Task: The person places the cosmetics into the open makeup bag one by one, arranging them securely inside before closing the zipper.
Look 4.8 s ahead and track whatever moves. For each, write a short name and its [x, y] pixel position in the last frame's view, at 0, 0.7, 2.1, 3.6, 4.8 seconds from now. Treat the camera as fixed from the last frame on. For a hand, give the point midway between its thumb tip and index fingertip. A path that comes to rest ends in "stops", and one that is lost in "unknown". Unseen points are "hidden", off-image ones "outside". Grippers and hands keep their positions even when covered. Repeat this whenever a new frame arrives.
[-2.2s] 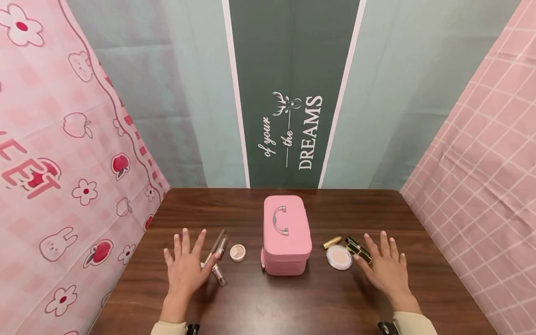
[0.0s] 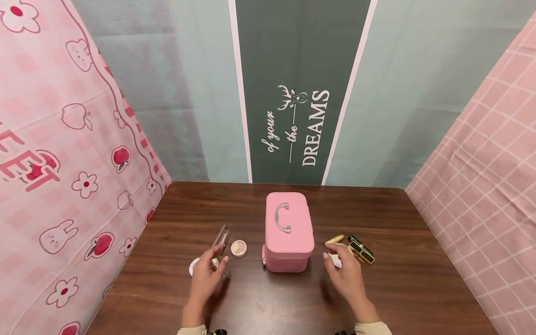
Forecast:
left hand: [227, 255] [219, 261] [200, 270] stops
right hand: [332, 253] [316, 247] [295, 243] [289, 247] [297, 240]

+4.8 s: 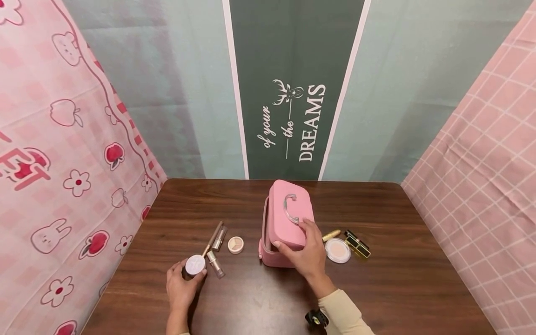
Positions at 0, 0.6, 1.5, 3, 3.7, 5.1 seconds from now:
pink makeup case with silver handle: [286, 224] [288, 224] [292, 225] [298, 226] stops
small round jar with white lid: [195, 265] [193, 264] [196, 263] [212, 255] [218, 241] [246, 223]
left hand: [197, 270] [194, 269] [197, 267] [215, 260] [221, 245] [251, 226]
right hand: [294, 236] [303, 231] [331, 225] [344, 229] [344, 229] [353, 231]

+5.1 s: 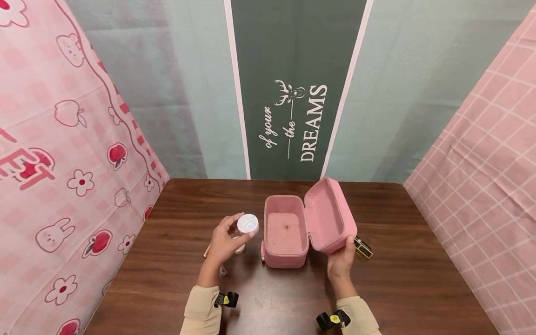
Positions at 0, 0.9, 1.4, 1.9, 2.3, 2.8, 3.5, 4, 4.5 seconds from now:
small round jar with white lid: [247, 223] [265, 221] [270, 216] [275, 209] [279, 207] [286, 205] [291, 208] [293, 211] [289, 218]
left hand: [252, 226] [269, 226] [275, 220] [281, 213] [285, 210] [291, 210] [296, 214] stops

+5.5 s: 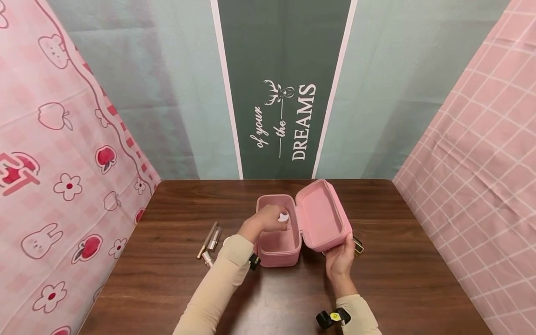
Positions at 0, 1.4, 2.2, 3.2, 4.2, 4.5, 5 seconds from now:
left hand: [293, 223] [265, 234] [245, 241] [236, 251] stops

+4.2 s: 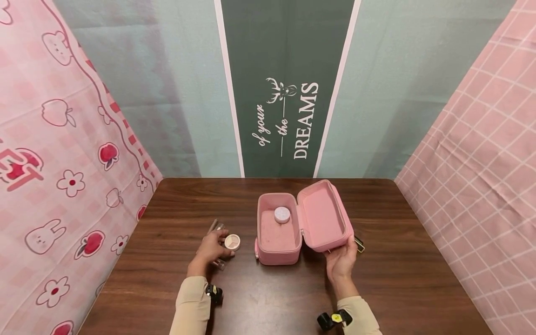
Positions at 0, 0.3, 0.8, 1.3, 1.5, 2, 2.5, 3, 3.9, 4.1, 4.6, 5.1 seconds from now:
small round beige concealer pot: [232, 242] [232, 242] [233, 242] [234, 241] [234, 241] [236, 240] [240, 228] [248, 219] [263, 209] [267, 207] [272, 204] [278, 204]
left hand: [235, 247] [236, 247] [237, 247] [236, 247] [236, 246] [240, 245] [243, 233] [252, 224] [266, 212] [270, 211] [275, 208] [282, 208]

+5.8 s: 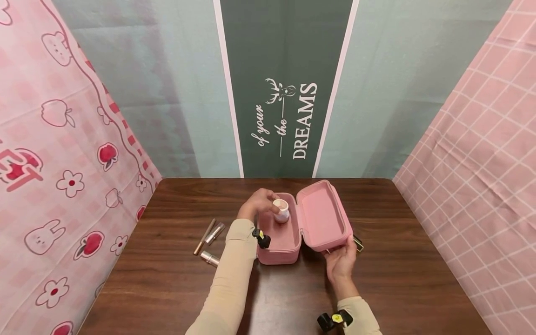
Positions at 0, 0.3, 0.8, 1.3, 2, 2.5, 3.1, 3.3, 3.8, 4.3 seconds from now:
small round beige concealer pot: [281, 206] [279, 204] [285, 212] [288, 220] [286, 230] stops
left hand: [284, 209] [283, 208] [288, 217] [290, 225] [292, 224] [290, 221] [289, 223] [289, 223] [284, 225] [277, 231]

